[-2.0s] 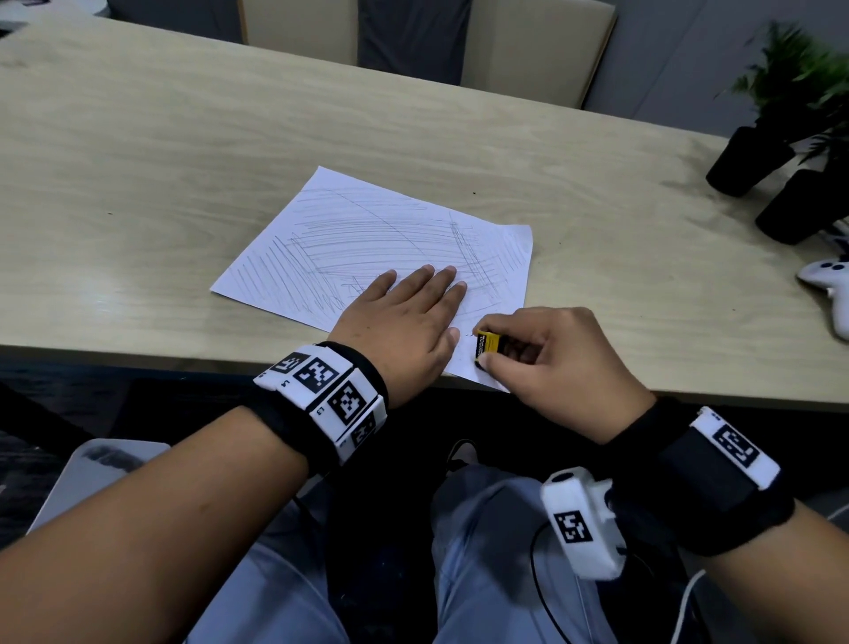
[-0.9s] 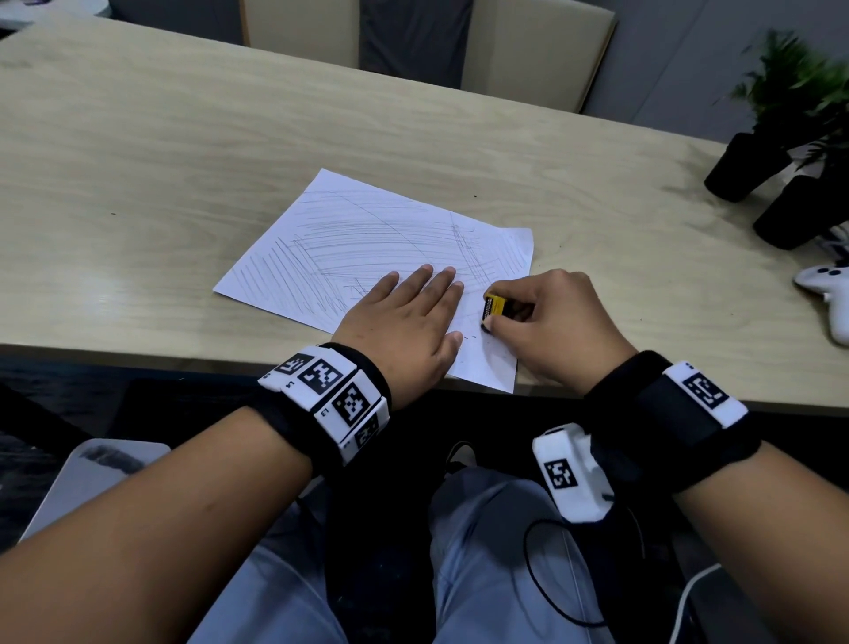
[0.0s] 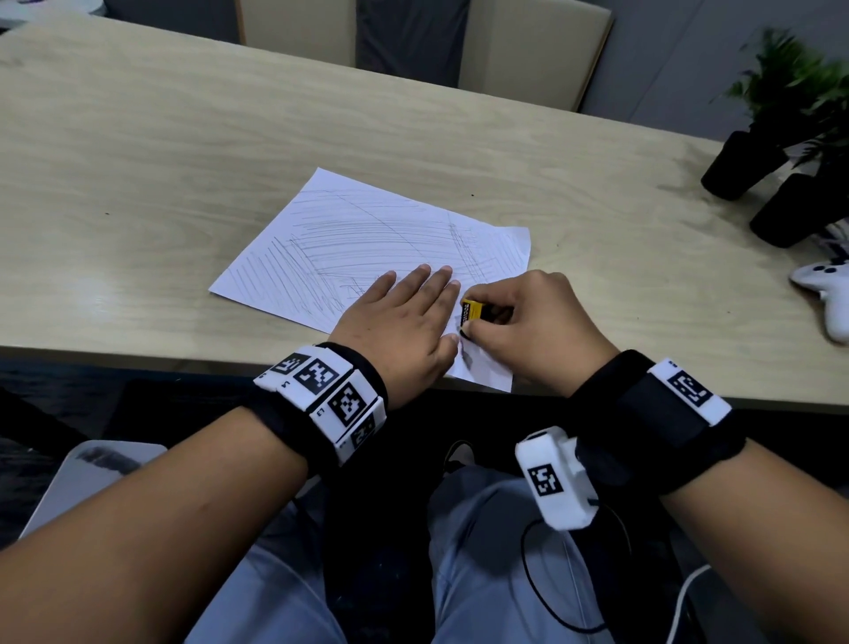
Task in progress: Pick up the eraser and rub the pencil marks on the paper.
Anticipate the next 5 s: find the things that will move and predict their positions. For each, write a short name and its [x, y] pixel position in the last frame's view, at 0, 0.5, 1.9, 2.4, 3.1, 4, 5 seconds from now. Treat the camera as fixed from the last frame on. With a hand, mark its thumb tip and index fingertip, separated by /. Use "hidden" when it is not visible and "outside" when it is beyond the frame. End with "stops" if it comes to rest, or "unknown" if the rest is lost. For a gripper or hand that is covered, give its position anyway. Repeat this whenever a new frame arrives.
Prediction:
eraser with yellow and black sleeve: [472, 313] [490, 301] [498, 319] [495, 326] [498, 311] [493, 306] [505, 310]
left hand: [454, 325]/[456, 270] [452, 325]/[456, 271] [450, 325]/[462, 273] [448, 325]/[463, 274] [478, 331]/[470, 273] [479, 333]/[469, 271] [469, 322]/[468, 270]
right hand: [478, 322]/[474, 334] [495, 311]/[501, 320] [505, 326]/[500, 323] [495, 340]/[487, 332] [502, 320]/[492, 318] [501, 313]/[497, 317] [510, 320]/[505, 318]

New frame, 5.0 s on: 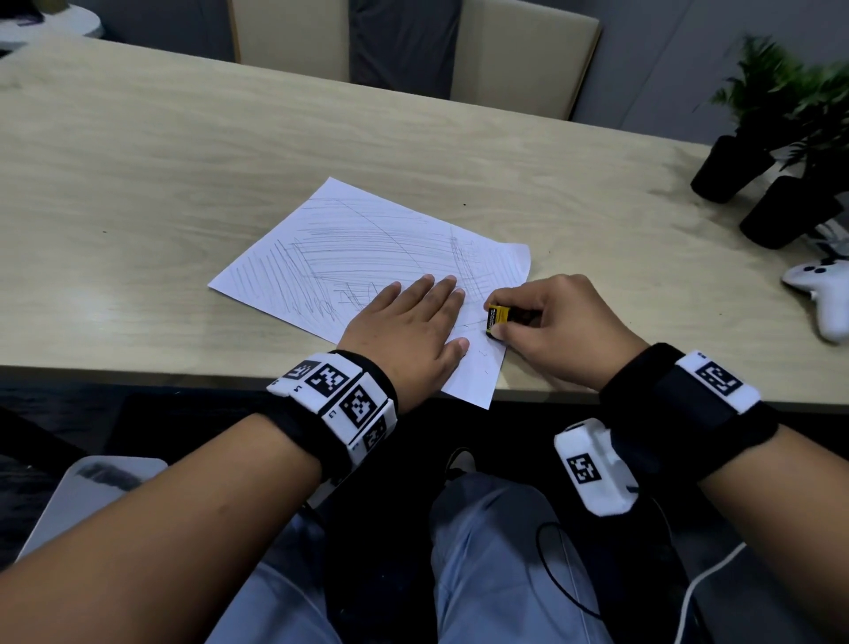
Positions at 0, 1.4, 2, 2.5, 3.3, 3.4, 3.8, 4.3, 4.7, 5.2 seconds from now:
eraser with yellow and black sleeve: [497, 317] [511, 292] [480, 320] [473, 333] [495, 324] [490, 324] [474, 326] [470, 324] [482, 314] [467, 316]
white paper with pencil marks: [385, 279] [388, 278] [410, 276] [409, 278] stops
left hand: [463, 330]/[461, 278] [460, 333]/[465, 282] [445, 336]/[448, 285] [446, 337]/[449, 286] [445, 338]/[448, 287] [444, 337]/[449, 286] [445, 337]/[448, 285] [443, 335]/[449, 284] [432, 328]/[445, 282] [431, 327]/[445, 280]
right hand: [503, 328]/[498, 325] [512, 300]/[504, 294] [483, 333]/[478, 330] [473, 344]/[472, 338] [497, 334]/[491, 327] [494, 337]/[486, 329] [478, 339]/[473, 333] [470, 335]/[462, 338] [483, 325]/[479, 323] [472, 329]/[465, 321]

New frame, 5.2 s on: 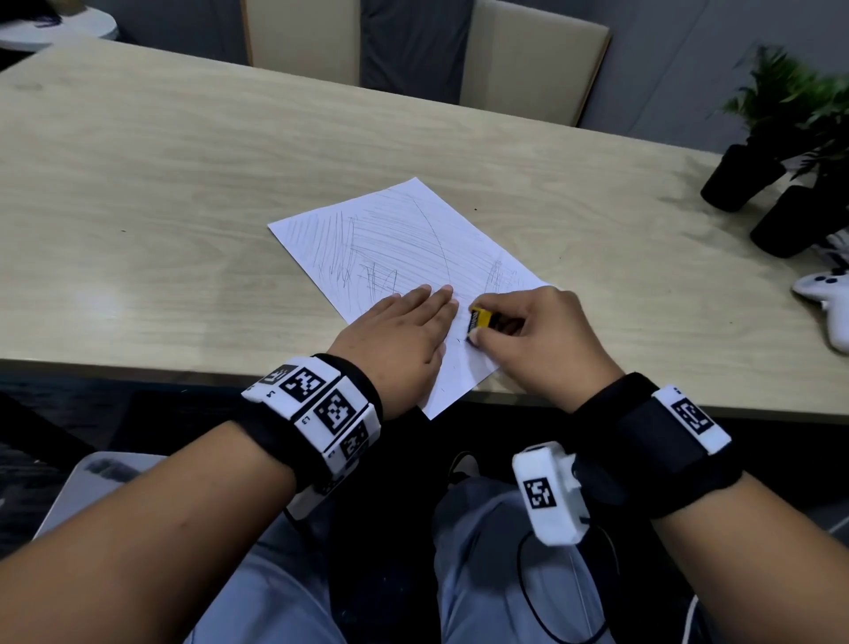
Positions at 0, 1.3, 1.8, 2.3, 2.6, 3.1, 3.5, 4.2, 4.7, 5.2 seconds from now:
eraser with yellow and black sleeve: [479, 320] [481, 319] [478, 318] [480, 328] [486, 328] [476, 314] [478, 309] [443, 327] [463, 305] [455, 314]
left hand: [443, 330]/[457, 284] [443, 331]/[459, 285] [444, 331]/[458, 285] [443, 332]/[457, 285] [437, 334]/[444, 281] [441, 349]/[434, 284] stops
right hand: [484, 332]/[477, 325] [484, 325]/[483, 328] [478, 323]/[478, 324] [484, 336]/[484, 338] [491, 337]/[493, 332] [474, 325]/[477, 326] [481, 317]/[478, 320] [456, 333]/[448, 341] [470, 314]/[471, 325] [461, 322]/[452, 323]

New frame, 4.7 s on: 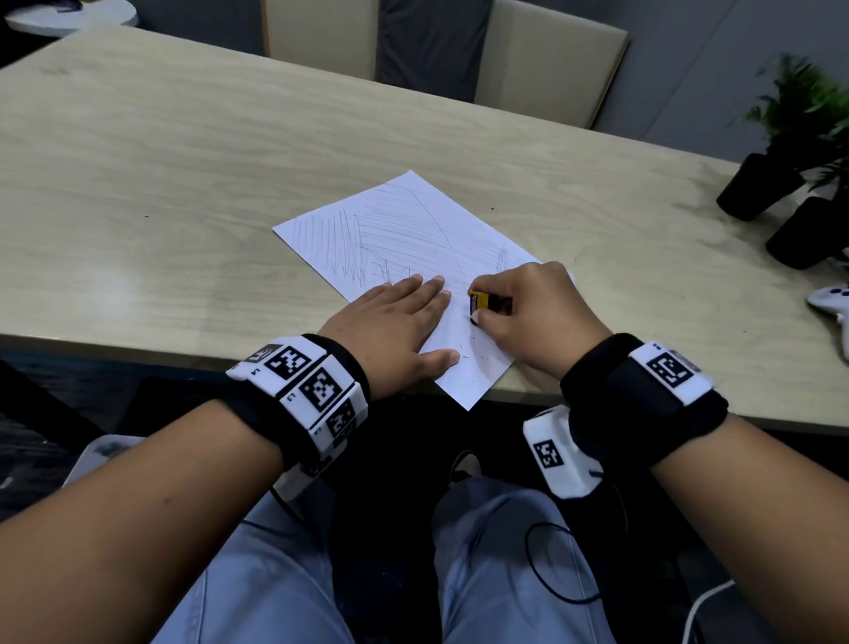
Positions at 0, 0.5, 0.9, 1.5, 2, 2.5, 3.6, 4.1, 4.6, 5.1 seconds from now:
eraser with yellow and black sleeve: [480, 303] [472, 312] [476, 301] [474, 299] [458, 319] [478, 307] [446, 312] [456, 298] [443, 308] [457, 296]
left hand: [457, 346]/[452, 280] [457, 347]/[451, 281] [458, 346]/[452, 280] [458, 346]/[453, 279] [457, 345]/[452, 278] [460, 348]/[431, 271] stops
right hand: [487, 312]/[488, 323] [478, 319]/[469, 320] [483, 309]/[481, 319] [476, 309]/[471, 322] [470, 324]/[460, 338] [480, 316]/[485, 326] [460, 317]/[461, 335] [463, 304]/[461, 323] [453, 315]/[443, 328] [467, 298]/[472, 310]

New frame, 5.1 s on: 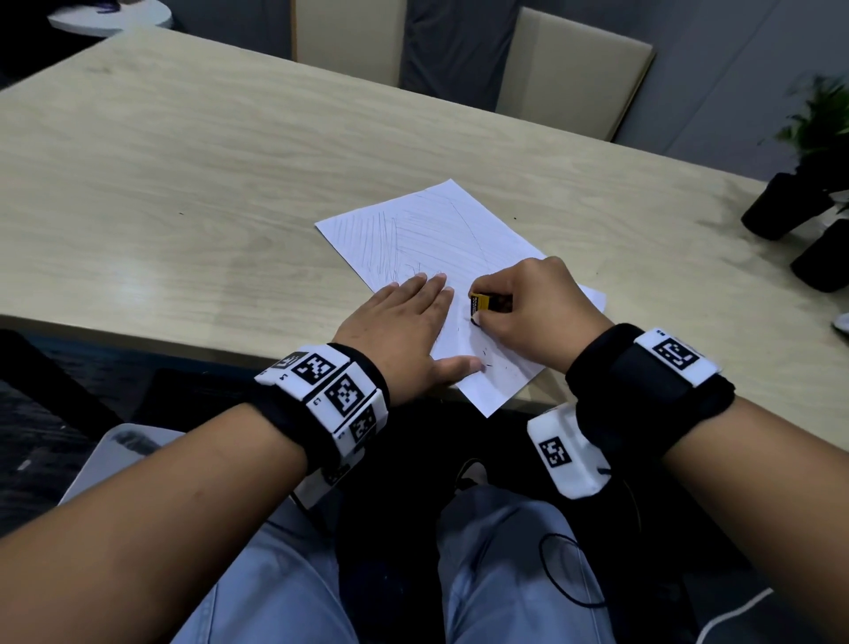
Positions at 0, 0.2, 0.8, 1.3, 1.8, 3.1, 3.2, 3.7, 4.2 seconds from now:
eraser with yellow and black sleeve: [480, 304] [485, 303] [460, 319] [469, 307] [464, 319] [452, 327] [448, 298] [445, 298] [446, 325]
right hand: [490, 307]/[494, 319] [493, 307]/[497, 314] [469, 325]/[473, 332] [478, 314]/[478, 320] [464, 325]/[453, 319] [458, 331]/[445, 327] [453, 311]/[440, 307] [448, 304]/[437, 303] [452, 333]/[445, 330]

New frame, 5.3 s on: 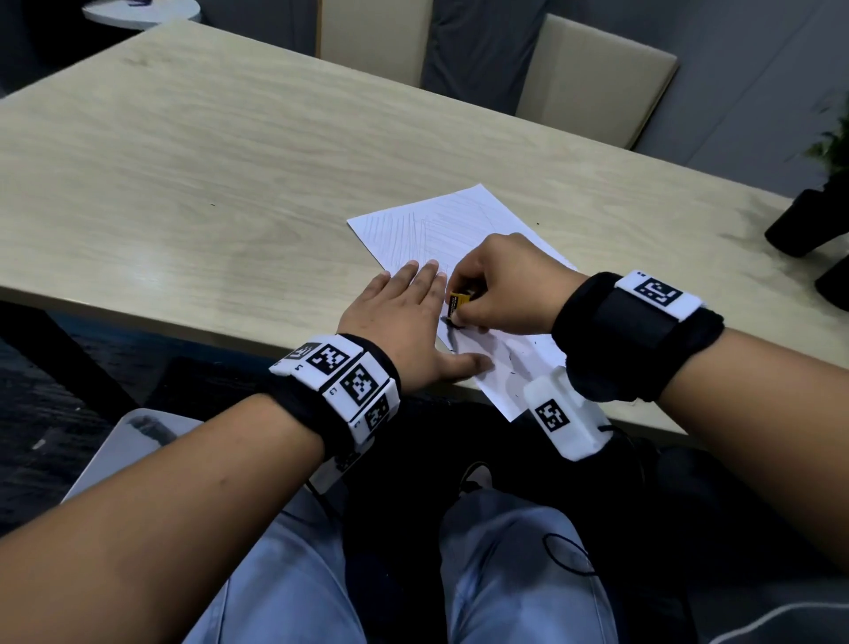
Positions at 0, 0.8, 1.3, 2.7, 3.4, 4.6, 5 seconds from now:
eraser with yellow and black sleeve: [459, 304] [460, 290] [455, 299] [477, 316] [460, 287] [462, 314] [468, 316]
white paper with pencil marks: [490, 281] [490, 281] [490, 281] [490, 281] [490, 281] [509, 294] [509, 294]
left hand: [490, 357]/[446, 265] [489, 356]/[444, 264] [492, 357]/[446, 264] [491, 356]/[444, 265] [487, 346]/[443, 263] [476, 343]/[440, 259] [475, 341]/[438, 260]
right hand: [462, 315]/[456, 311] [464, 305]/[452, 302] [462, 309]/[450, 308] [481, 324]/[473, 320] [467, 296]/[456, 298] [467, 320]/[454, 315] [469, 321]/[453, 316]

